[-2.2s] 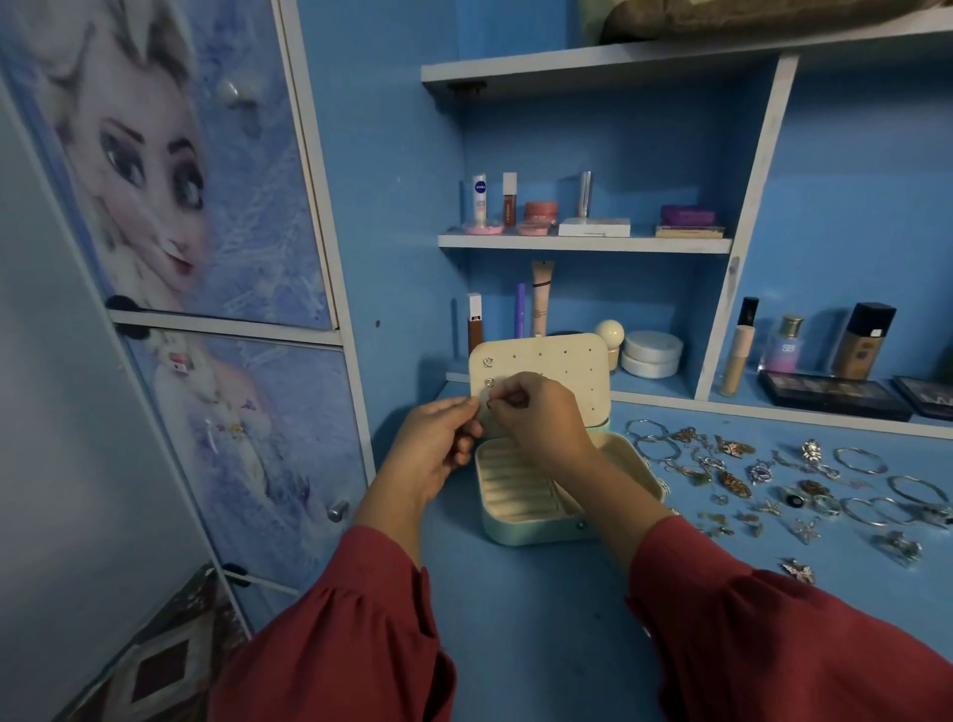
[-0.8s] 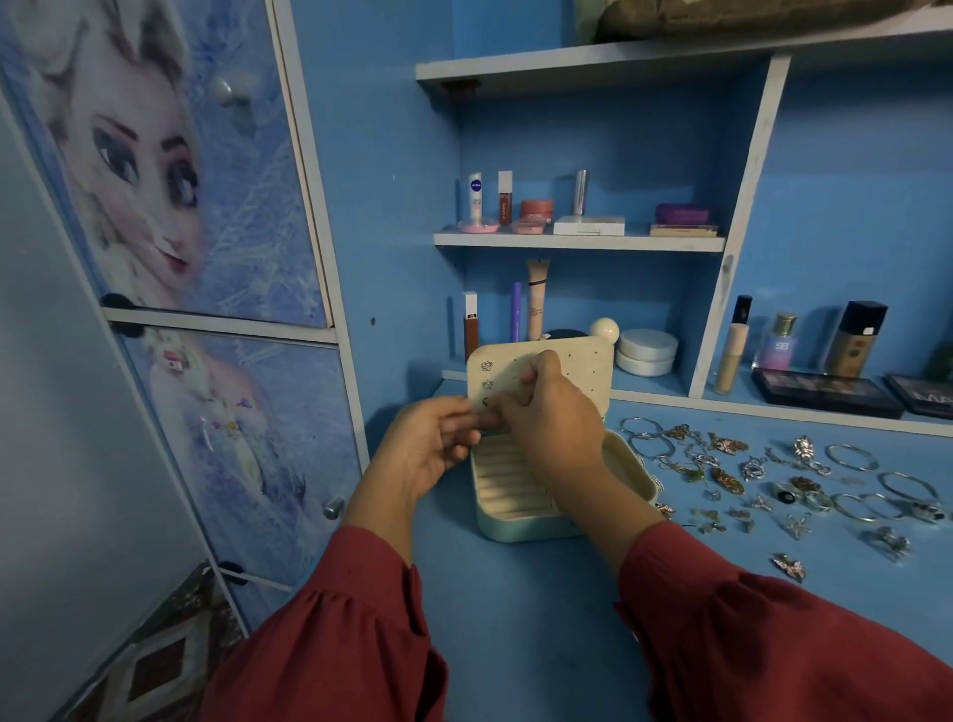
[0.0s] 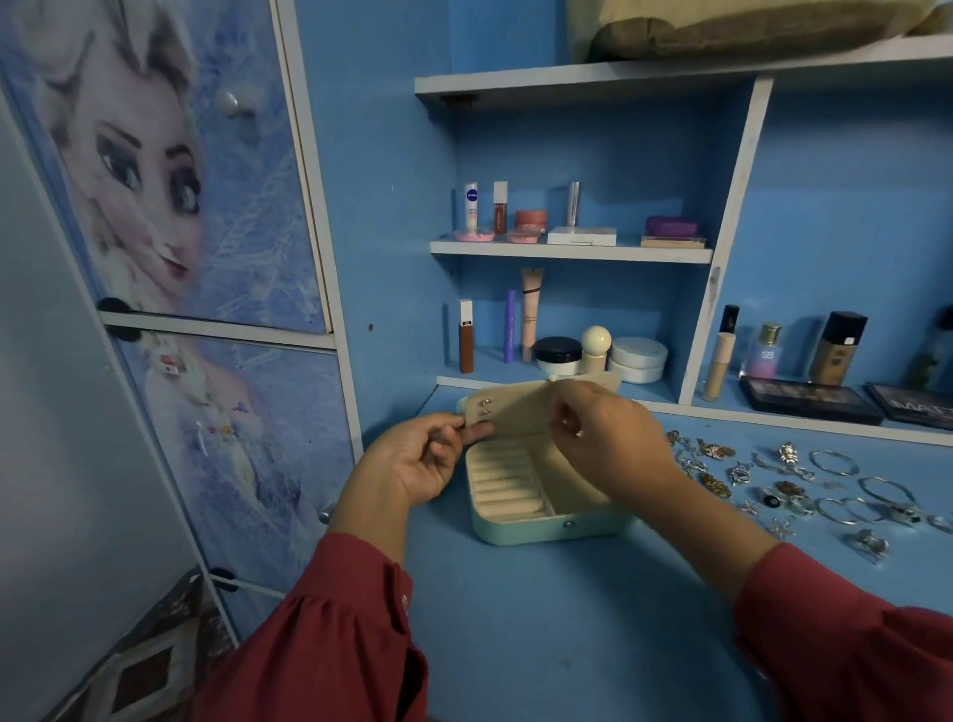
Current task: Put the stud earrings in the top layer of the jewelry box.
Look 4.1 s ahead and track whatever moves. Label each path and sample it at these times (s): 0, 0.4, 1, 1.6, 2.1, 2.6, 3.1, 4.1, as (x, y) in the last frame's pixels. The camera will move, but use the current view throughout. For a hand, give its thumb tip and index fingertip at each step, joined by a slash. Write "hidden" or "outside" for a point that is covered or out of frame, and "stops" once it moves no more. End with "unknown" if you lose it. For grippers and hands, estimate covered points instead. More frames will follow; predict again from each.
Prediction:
cream perforated jewelry box panel: (529, 406) (544, 429) (548, 451) (549, 449) (550, 450) (543, 445) (515, 459) (515, 465)
left hand: (464, 423)/(475, 424) (477, 432)/(482, 433) (479, 447)/(486, 438) (481, 445)/(488, 437) (482, 445)/(488, 437) (483, 445)/(489, 438) (482, 445)/(488, 435) (479, 447)/(482, 431)
right hand: (558, 410)/(553, 408) (664, 471)/(660, 467) (683, 509)/(685, 515) (680, 460)/(677, 459) (666, 467)/(670, 461) (549, 413)/(554, 405) (489, 431)/(489, 422) (492, 436)/(485, 433)

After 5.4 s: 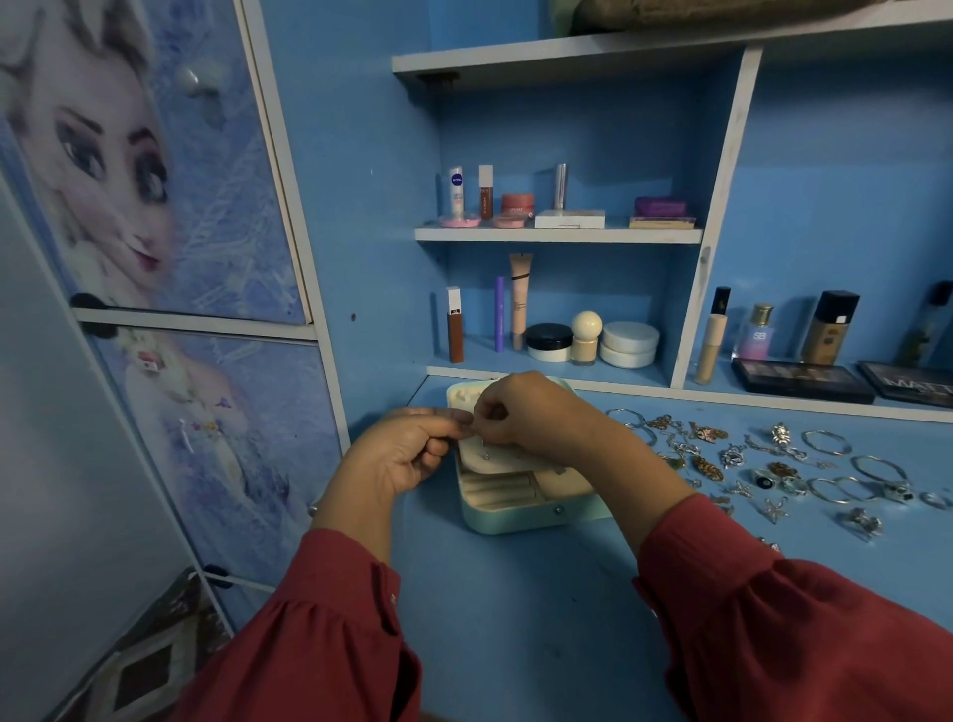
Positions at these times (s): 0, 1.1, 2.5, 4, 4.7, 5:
cream perforated jewelry box panel: (503, 454) (537, 423) (517, 375) (515, 375) (525, 363) (523, 363)
dark heart stud earring: hidden hidden hidden (585, 421) (468, 415) (471, 413)
left hand: (468, 436)/(472, 421) (460, 426)/(475, 418) (466, 391)/(467, 390) (462, 417)/(466, 401) stops
right hand: (486, 420)/(483, 427) (621, 389)/(610, 400) (675, 489)/(675, 489) (598, 426)/(581, 422) (481, 413)/(491, 387) (482, 411)/(496, 387)

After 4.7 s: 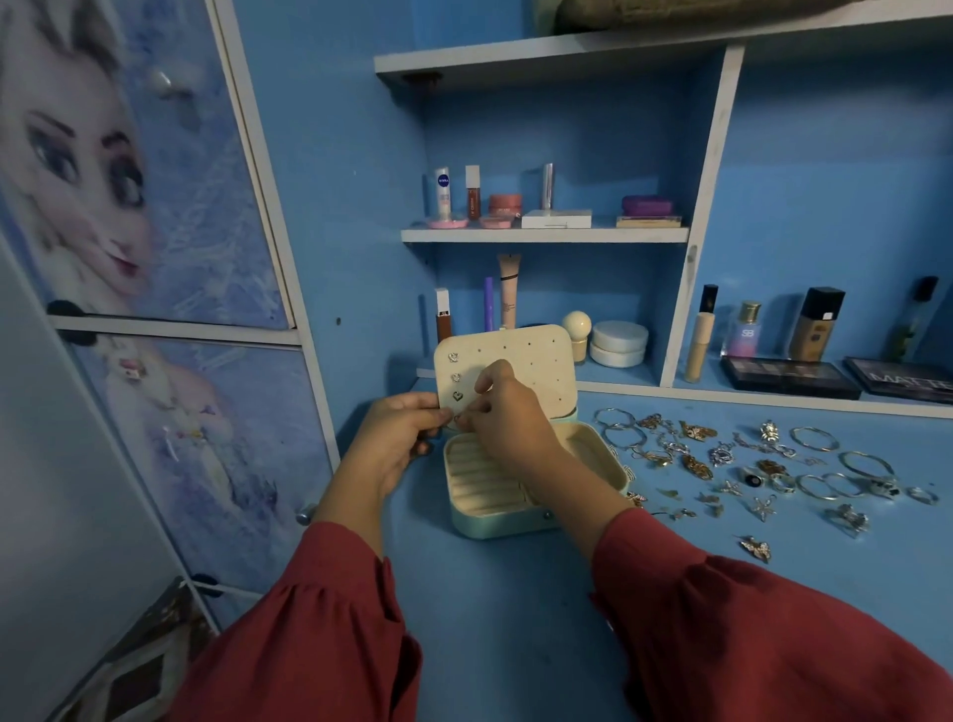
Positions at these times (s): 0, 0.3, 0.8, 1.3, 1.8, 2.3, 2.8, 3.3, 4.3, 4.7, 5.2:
cream perforated jewelry box panel: (514, 365) (512, 365) (512, 365) (517, 369) (514, 371) (516, 395) (523, 429) (525, 433) (493, 437) (491, 439) (489, 448)
right hand: (470, 415)/(479, 389) (471, 414)/(485, 389) (465, 414)/(480, 391) (472, 407)/(491, 388) (489, 401)/(498, 388) (645, 453)/(652, 457) (665, 500)/(660, 505) (662, 464)/(668, 471) (485, 406)/(479, 409) (465, 405)/(470, 398) (460, 413)/(462, 408)

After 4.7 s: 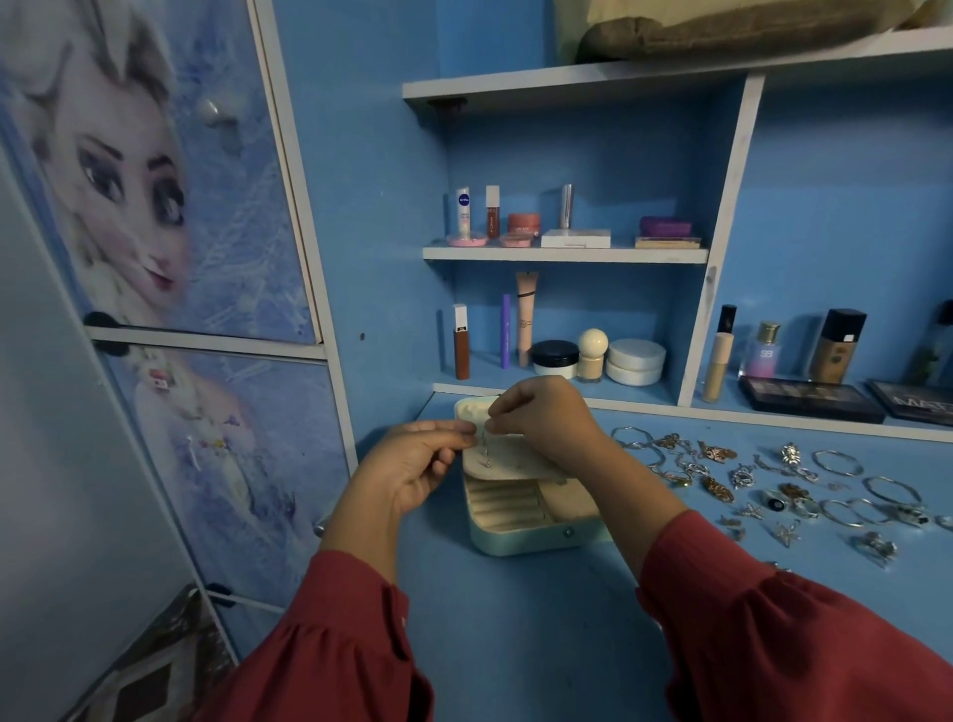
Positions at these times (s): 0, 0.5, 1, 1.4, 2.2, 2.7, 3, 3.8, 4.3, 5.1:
right hand: (484, 422)/(489, 415) (479, 429)/(480, 424) (487, 421)/(477, 419) (487, 424)/(478, 419) (479, 426)/(478, 426) (489, 417)/(485, 424) (488, 418)/(487, 429) (485, 424)/(482, 435) (483, 425)/(482, 432) (507, 426)/(499, 430)

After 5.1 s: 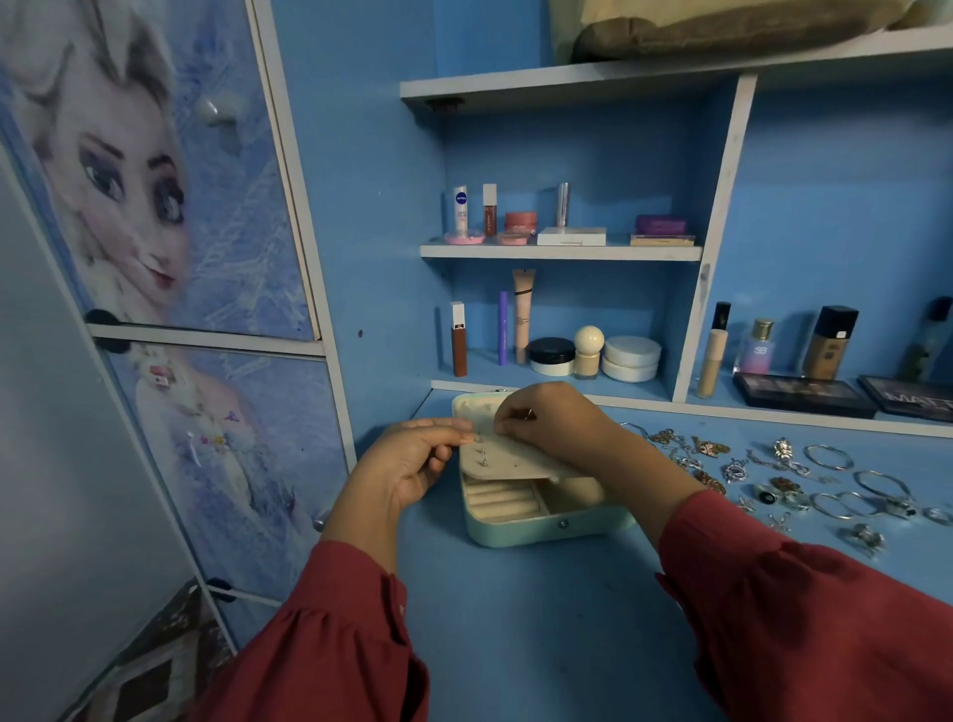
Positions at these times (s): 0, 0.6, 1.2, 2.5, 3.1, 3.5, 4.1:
cream perforated jewelry box panel: (514, 457) (519, 458) (515, 450) (523, 386) stops
left hand: (470, 444)/(473, 428) (472, 442)/(474, 429) (473, 435)/(474, 429) (480, 423)/(482, 422) stops
right hand: (504, 421)/(496, 426) (480, 418)/(477, 423) (501, 415)/(491, 420) (633, 438)/(616, 433) (659, 446)/(643, 442) (648, 478)/(641, 470) (682, 489)/(676, 483)

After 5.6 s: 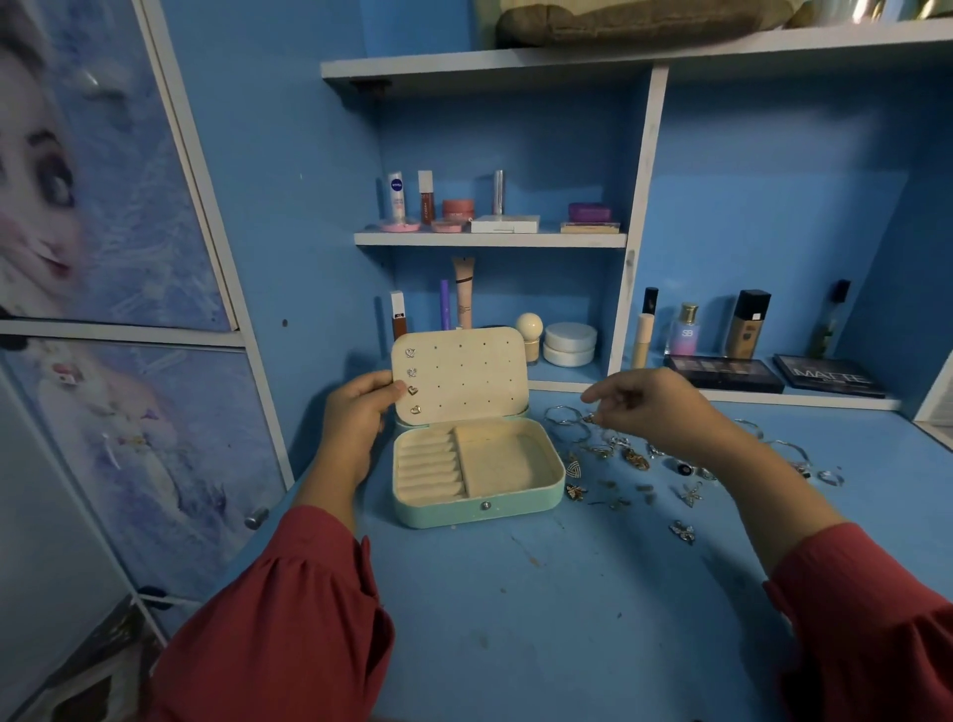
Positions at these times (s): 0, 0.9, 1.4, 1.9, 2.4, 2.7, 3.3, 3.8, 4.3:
cream perforated jewelry box panel: (460, 375) (450, 379) (448, 379) (446, 379) (438, 381) (443, 409) (477, 428) stops
left hand: (402, 387)/(403, 372) (403, 384)/(404, 376) (401, 383)/(405, 378) (399, 386)/(402, 381) (407, 345)/(436, 362) (433, 398)/(443, 402) (438, 445)/(444, 436) stops
right hand: (599, 414)/(583, 400) (445, 354)/(441, 346) (451, 352)/(444, 345) (445, 355)/(457, 317) (454, 371)/(456, 363) (457, 407)/(462, 403) (526, 426)/(519, 417) (613, 475)/(607, 473) (621, 502)/(622, 499)

